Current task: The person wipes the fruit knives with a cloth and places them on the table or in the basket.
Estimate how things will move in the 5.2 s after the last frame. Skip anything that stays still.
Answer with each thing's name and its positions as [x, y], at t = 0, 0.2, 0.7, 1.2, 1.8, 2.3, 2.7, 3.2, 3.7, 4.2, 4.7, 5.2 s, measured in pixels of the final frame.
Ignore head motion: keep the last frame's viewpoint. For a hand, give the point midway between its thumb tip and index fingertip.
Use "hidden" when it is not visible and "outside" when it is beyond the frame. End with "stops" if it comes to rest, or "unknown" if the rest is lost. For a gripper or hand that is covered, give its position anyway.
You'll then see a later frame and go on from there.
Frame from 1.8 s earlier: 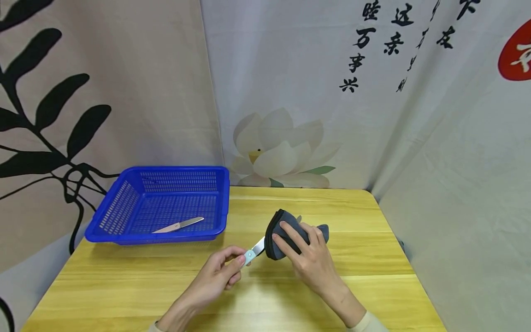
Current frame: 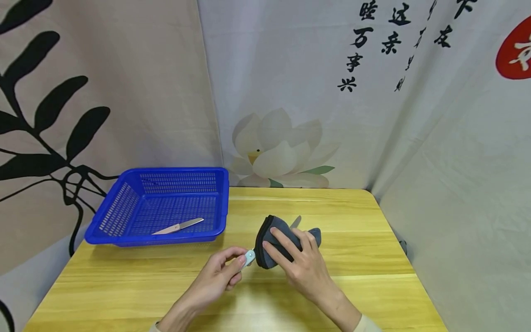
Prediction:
dark gray cloth: [281, 242] [284, 238] [292, 231] [300, 228] [272, 254] [278, 246] [284, 240] [291, 234] [297, 230] [292, 236] [274, 251] [281, 244]
right hand: [270, 245] [273, 242] [278, 236] [285, 233] [258, 260] [267, 251] [274, 244] [281, 240] [284, 235] [278, 242] [263, 256] [270, 248]

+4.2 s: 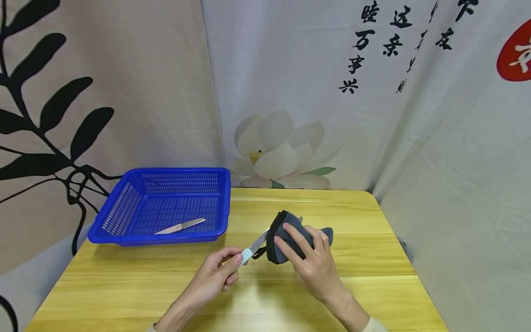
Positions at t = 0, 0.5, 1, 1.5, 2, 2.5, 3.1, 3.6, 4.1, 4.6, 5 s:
dark gray cloth: [293, 237] [275, 251] [282, 245] [290, 237] [299, 231] [286, 244] [279, 247] [287, 239] [294, 236] [300, 234] [305, 236]
right hand: [278, 242] [263, 257] [271, 249] [278, 242] [284, 236] [273, 249] [270, 250] [274, 244] [280, 242] [286, 239] [291, 241]

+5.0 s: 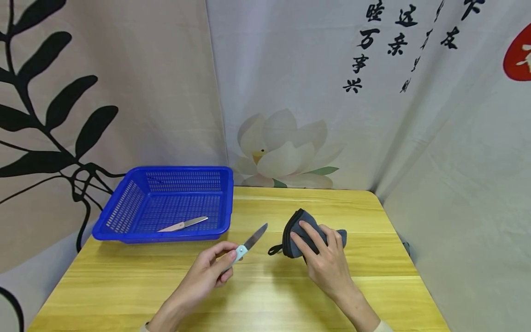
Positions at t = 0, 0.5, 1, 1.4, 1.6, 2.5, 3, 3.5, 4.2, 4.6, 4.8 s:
dark gray cloth: [308, 235] [310, 241] [311, 247] [309, 257] [310, 259] [311, 261] [316, 263] [327, 262] [343, 262] stops
fruit knife with light blue handle: [245, 248] [227, 231] [199, 204] [177, 195] [175, 193] [175, 212] [166, 209] stops
left hand: [236, 252] [217, 235] [189, 209] [171, 196] [168, 195] [161, 191] [179, 195] [212, 200] [273, 222] [286, 229] [286, 230]
right hand: [293, 240] [297, 244] [301, 249] [298, 255] [299, 256] [302, 258] [306, 258] [317, 256] [333, 255] stops

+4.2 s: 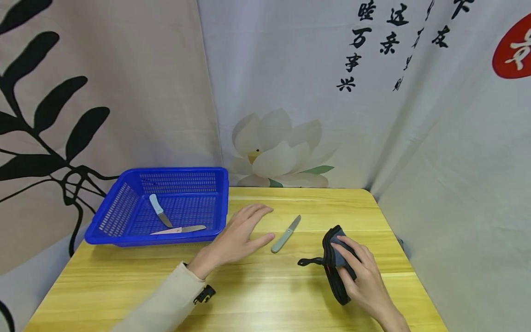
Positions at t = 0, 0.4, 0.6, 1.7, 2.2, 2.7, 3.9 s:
dark gray cloth: [339, 260] [339, 260] [339, 261] [335, 262] [335, 262] [329, 260] [280, 245]
fruit knife with gray-green handle: [286, 235] [286, 235] [286, 235] [293, 228] [289, 232] [267, 230] [251, 235]
left hand: [269, 222] [282, 229] [282, 229] [282, 237] [273, 239] [249, 241] [238, 247]
right hand: [329, 253] [330, 255] [330, 255] [326, 256] [326, 256] [317, 252] [266, 251]

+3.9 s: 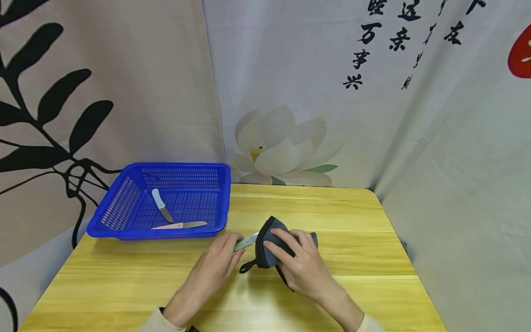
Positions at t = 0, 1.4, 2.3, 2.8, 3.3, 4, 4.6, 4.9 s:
dark gray cloth: [281, 244] [305, 226] [273, 244] [282, 238] [292, 231] [289, 232] [279, 236] [283, 234]
right hand: [266, 250] [291, 231] [263, 251] [273, 244] [281, 237] [275, 237] [269, 243] [273, 240]

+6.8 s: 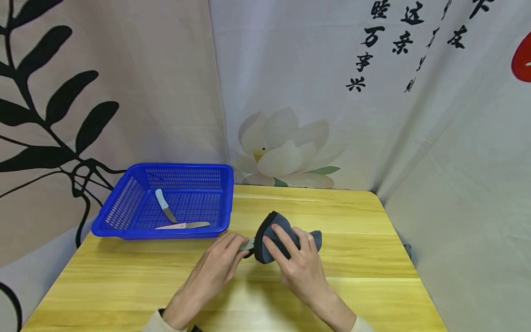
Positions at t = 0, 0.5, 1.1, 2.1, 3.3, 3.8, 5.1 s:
dark gray cloth: [280, 238] [291, 232] [311, 223] [283, 238] [306, 226] [277, 244] [313, 228]
right hand: [270, 245] [280, 236] [297, 228] [272, 244] [292, 230] [265, 250] [300, 229]

